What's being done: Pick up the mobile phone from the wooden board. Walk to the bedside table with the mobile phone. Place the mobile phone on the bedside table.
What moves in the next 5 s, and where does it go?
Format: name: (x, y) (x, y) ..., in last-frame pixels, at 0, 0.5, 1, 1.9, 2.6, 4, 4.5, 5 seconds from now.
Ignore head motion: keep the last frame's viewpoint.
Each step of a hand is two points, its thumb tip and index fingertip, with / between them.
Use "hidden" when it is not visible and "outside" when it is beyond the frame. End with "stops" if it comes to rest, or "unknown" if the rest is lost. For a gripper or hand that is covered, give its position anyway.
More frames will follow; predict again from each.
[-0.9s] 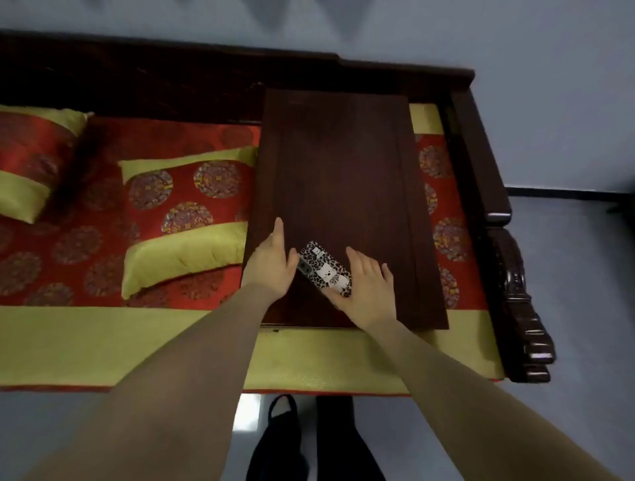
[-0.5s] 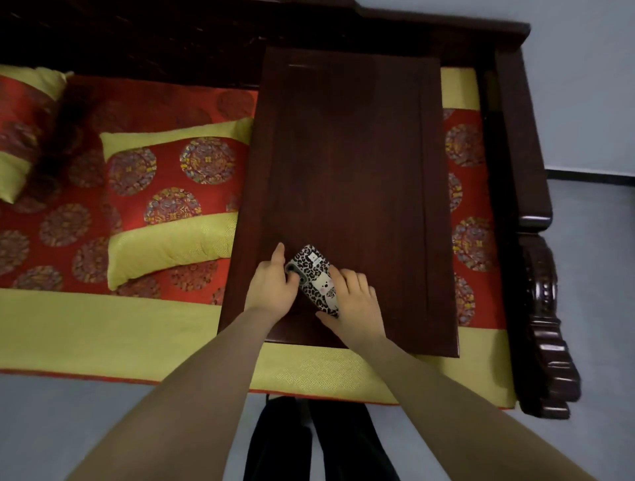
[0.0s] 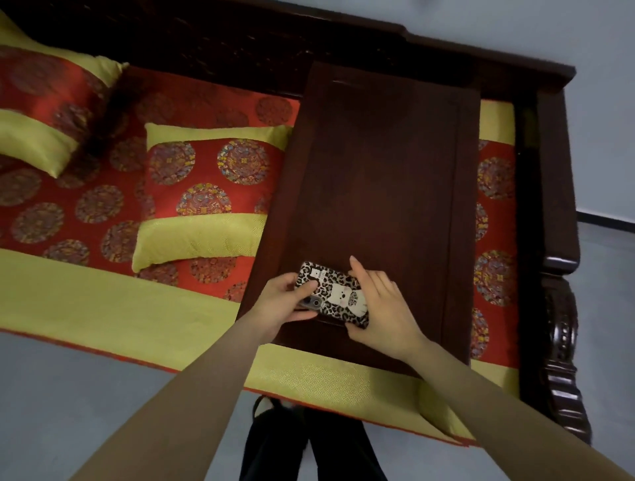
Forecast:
phone in leopard-print case: (333, 295) (95, 365) outside outside outside outside outside outside
left hand: (316, 284)/(315, 284) (70, 370)/(89, 358) outside outside outside outside outside outside
right hand: (347, 326)/(353, 257) (136, 388)/(107, 319) outside outside outside outside outside outside

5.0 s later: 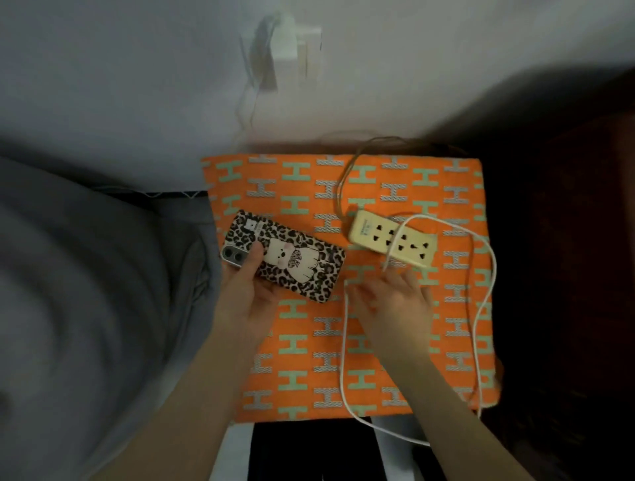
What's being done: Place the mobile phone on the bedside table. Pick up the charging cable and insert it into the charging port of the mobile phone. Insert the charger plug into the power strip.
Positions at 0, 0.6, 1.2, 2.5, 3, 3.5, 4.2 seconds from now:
phone in leopard-print case: (284, 256) (275, 247) (276, 251) (309, 279) (313, 269) stops
white charger with cable: (343, 347) (376, 335) (375, 309) (398, 335) (453, 263) (420, 228) (410, 226)
left hand: (265, 247)/(263, 234) (254, 239)/(269, 229) (255, 239)/(262, 231) (314, 251)/(276, 253) (375, 247)/(380, 211) (377, 248)/(374, 214) (365, 235)/(372, 219)
right hand: (353, 290)/(362, 294) (349, 274)/(338, 260) (342, 287)/(342, 284) (381, 323)/(398, 287) (462, 260)/(477, 247) (408, 221)/(436, 204) (391, 221)/(415, 210)

